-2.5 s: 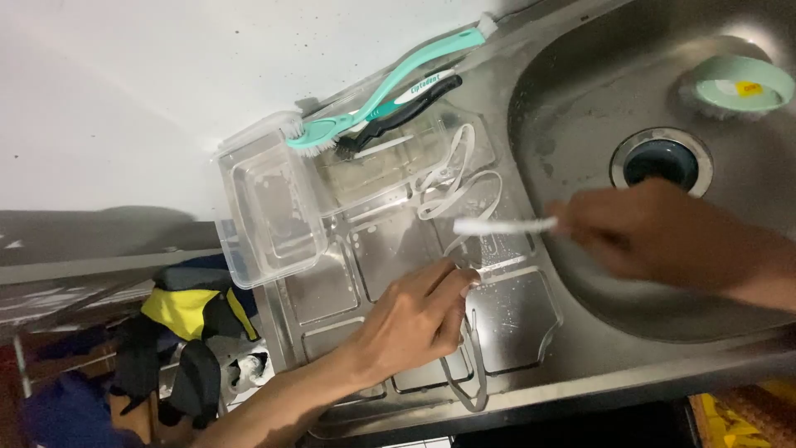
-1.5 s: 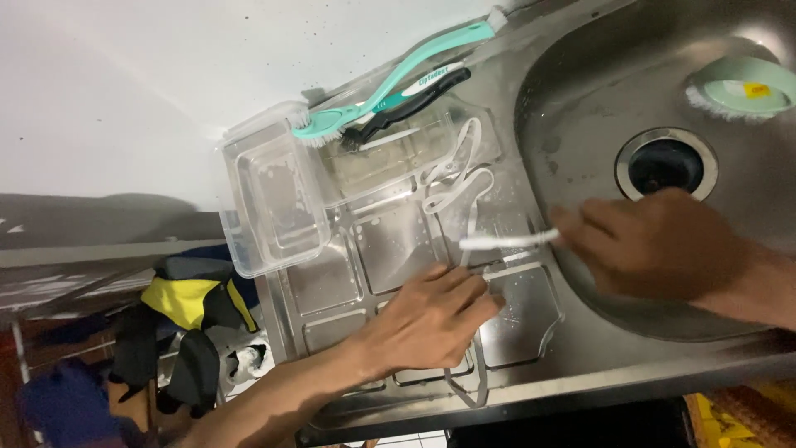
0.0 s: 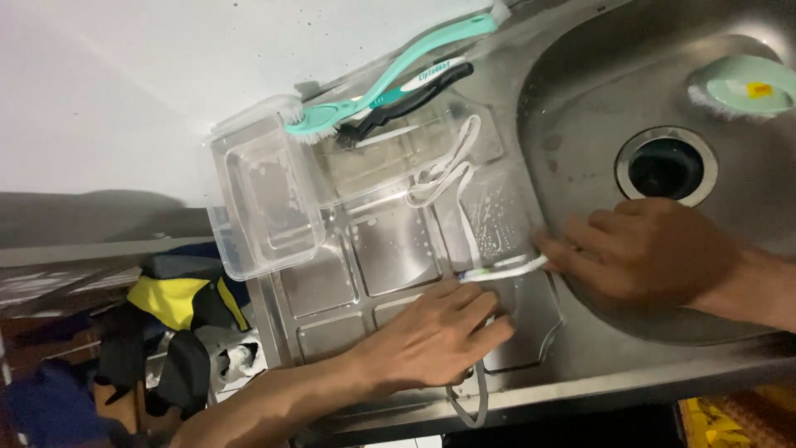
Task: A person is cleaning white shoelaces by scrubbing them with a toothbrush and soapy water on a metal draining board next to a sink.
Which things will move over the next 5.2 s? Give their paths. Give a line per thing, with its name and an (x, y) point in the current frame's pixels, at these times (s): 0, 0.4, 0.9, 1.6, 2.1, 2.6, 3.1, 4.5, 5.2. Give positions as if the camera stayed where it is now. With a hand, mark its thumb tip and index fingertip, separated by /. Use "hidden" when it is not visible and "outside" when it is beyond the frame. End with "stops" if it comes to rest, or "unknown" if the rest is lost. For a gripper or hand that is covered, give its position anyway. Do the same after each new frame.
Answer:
white and green toothbrush: (535, 263) (529, 260) (540, 204) (534, 235) (529, 241) (542, 190) (526, 230) (535, 208) (549, 202)
white shoelace: (475, 259) (471, 256) (466, 261) (453, 249) (458, 249) (466, 251) (467, 260) (464, 255) (465, 252)
left hand: (482, 316)/(495, 327) (494, 326)/(492, 335) (458, 332)/(471, 333) (440, 259)/(458, 251) (464, 268)/(460, 276) (453, 270)/(454, 278) (467, 287)/(466, 300) (478, 287)/(485, 288) (422, 284)/(456, 272)
right hand: (550, 264)/(542, 238) (545, 251)/(529, 237) (554, 200)/(553, 184) (550, 254)/(543, 218) (563, 255)/(531, 221) (564, 187)/(551, 166) (552, 232)/(542, 226) (545, 214)/(568, 193) (591, 193)/(564, 182)

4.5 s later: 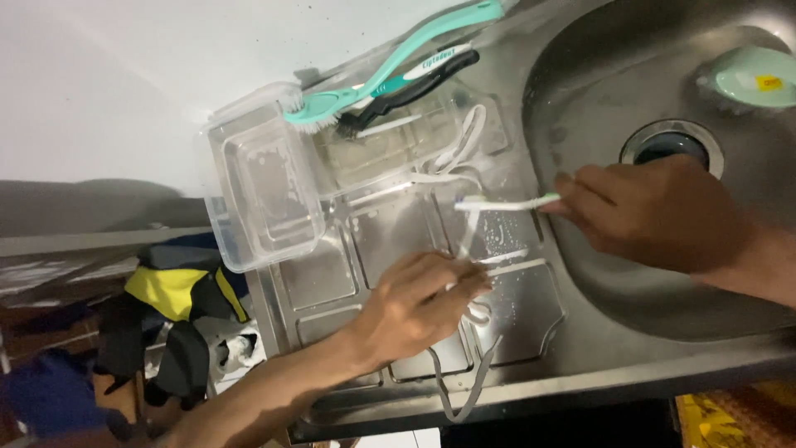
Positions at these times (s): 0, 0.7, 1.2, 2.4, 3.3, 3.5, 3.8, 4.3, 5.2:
white and green toothbrush: (537, 202) (551, 196) (530, 234) (518, 235) (545, 156) (532, 158) (540, 200) (530, 188) (545, 126)
left hand: (479, 281)/(486, 283) (422, 278)/(457, 266) (435, 298)/(463, 283) (417, 282)/(449, 285) (451, 276)/(453, 283) (450, 275)/(450, 284) (440, 276)/(446, 284) (441, 276)/(447, 282) (445, 277)/(458, 275)
right hand: (547, 207)/(570, 187) (594, 187)/(567, 175) (541, 247)/(536, 226) (530, 245)/(521, 214) (580, 146)/(577, 148) (558, 166)/(554, 163) (550, 196)/(586, 246) (576, 165)/(541, 178) (588, 165)/(551, 121)

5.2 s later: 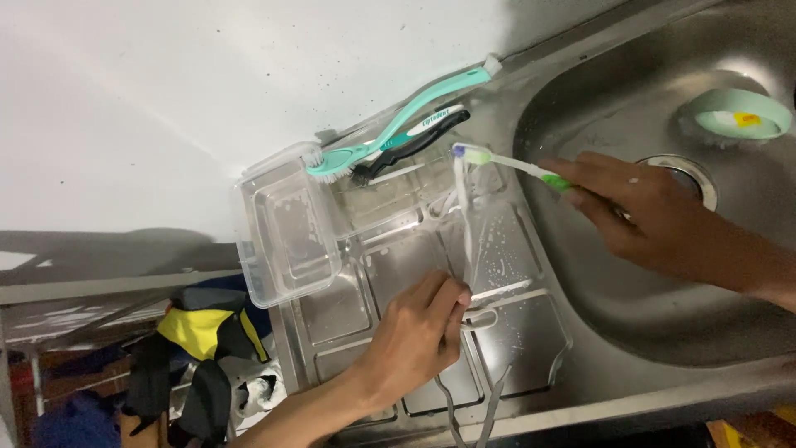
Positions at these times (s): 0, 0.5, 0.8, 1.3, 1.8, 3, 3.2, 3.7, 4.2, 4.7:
white and green toothbrush: (532, 169) (540, 132) (520, 231) (524, 270) (519, 228) (559, 160) (530, 226) (526, 209) (546, 202) (532, 242)
left hand: (451, 308)/(462, 305) (448, 307)/(460, 308) (446, 305)/(455, 307) (453, 298)/(451, 308) (443, 307)/(461, 313) (449, 303)/(467, 294) (454, 303)/(472, 291) (443, 292)/(479, 277) (497, 299)/(502, 225) (481, 292)/(486, 208)
right hand: (574, 202)/(537, 165) (595, 152)/(575, 170) (546, 238)/(522, 216) (558, 263)/(538, 271) (558, 221)/(518, 213) (559, 193)/(536, 182) (539, 237)/(490, 200) (539, 224)/(507, 189) (557, 229)/(538, 216) (542, 246)/(538, 225)

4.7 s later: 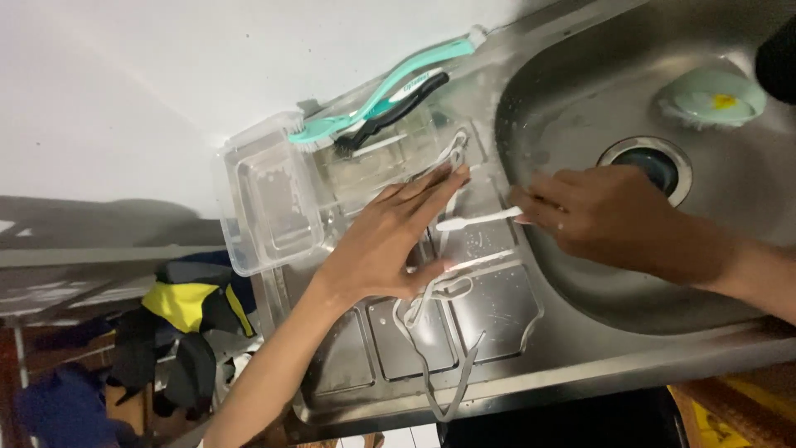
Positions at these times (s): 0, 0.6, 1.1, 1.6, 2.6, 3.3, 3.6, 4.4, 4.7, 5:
white and green toothbrush: (510, 213) (514, 240) (527, 274) (511, 228) (513, 235) (504, 320) (527, 262) (514, 199) (507, 208) (502, 244)
white shoelace: (442, 251) (450, 250) (460, 254) (454, 255) (452, 249) stops
left hand: (457, 258)/(464, 174) (449, 233)/(465, 185) (476, 277)/(464, 178) (473, 304)/(462, 177) (469, 315)/(463, 179) (461, 260)/(464, 180) (457, 291)/(465, 181) (473, 315)/(458, 170) stops
right hand: (520, 217)/(516, 195) (530, 236)/(520, 222) (564, 270)/(531, 248) (544, 213)/(510, 211) (521, 235)/(526, 213) (520, 323)/(502, 295) (534, 265)/(527, 230) (524, 194)/(549, 189) (541, 207)/(522, 200) (525, 247)/(508, 236)

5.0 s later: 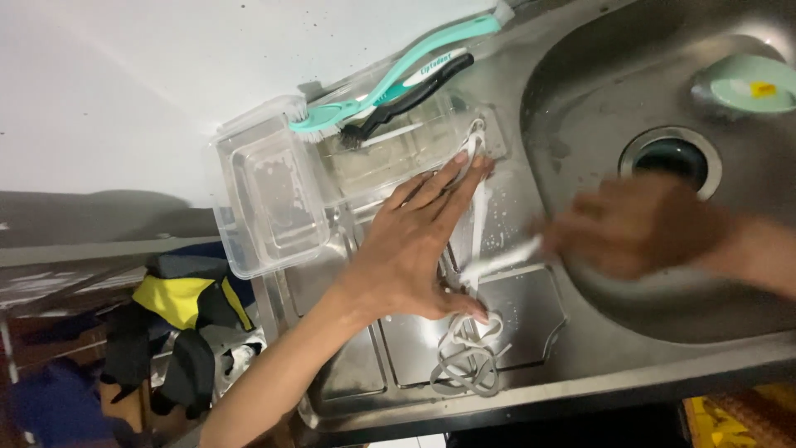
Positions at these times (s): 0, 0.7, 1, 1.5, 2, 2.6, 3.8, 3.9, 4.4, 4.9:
white and green toothbrush: (529, 248) (527, 258) (528, 257) (531, 224) (547, 174) (524, 263) (523, 248) (522, 246) (540, 170) (536, 190)
right hand: (555, 252)/(535, 239) (549, 259)/(538, 252) (555, 255)/(525, 248) (567, 215)/(537, 217) (560, 173)/(557, 152) (537, 263)/(520, 243) (546, 244)/(526, 240) (546, 239)/(526, 233) (572, 163)/(552, 160) (573, 184)/(559, 181)

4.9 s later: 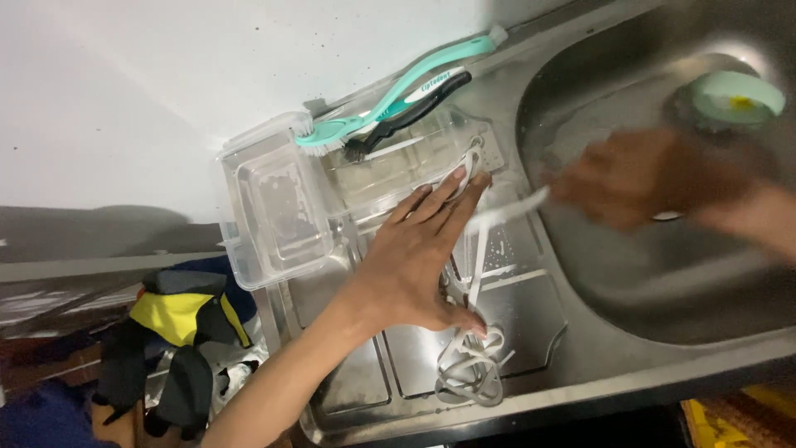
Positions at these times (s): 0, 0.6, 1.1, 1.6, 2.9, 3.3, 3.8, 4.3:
white and green toothbrush: (535, 199) (537, 179) (552, 213) (542, 221) (530, 242) (525, 250) (533, 222) (545, 187)
left hand: (489, 338)/(484, 180) (494, 345)/(484, 177) (500, 294)/(500, 190) (487, 295)/(485, 176) (486, 303)/(484, 177) stops
right hand: (570, 192)/(556, 190) (554, 181)/(545, 165) (560, 209)/(554, 187) (562, 223)/(541, 201) (545, 242)/(524, 225) (542, 242)/(519, 235) (550, 218)/(539, 211) (549, 183)/(571, 174)

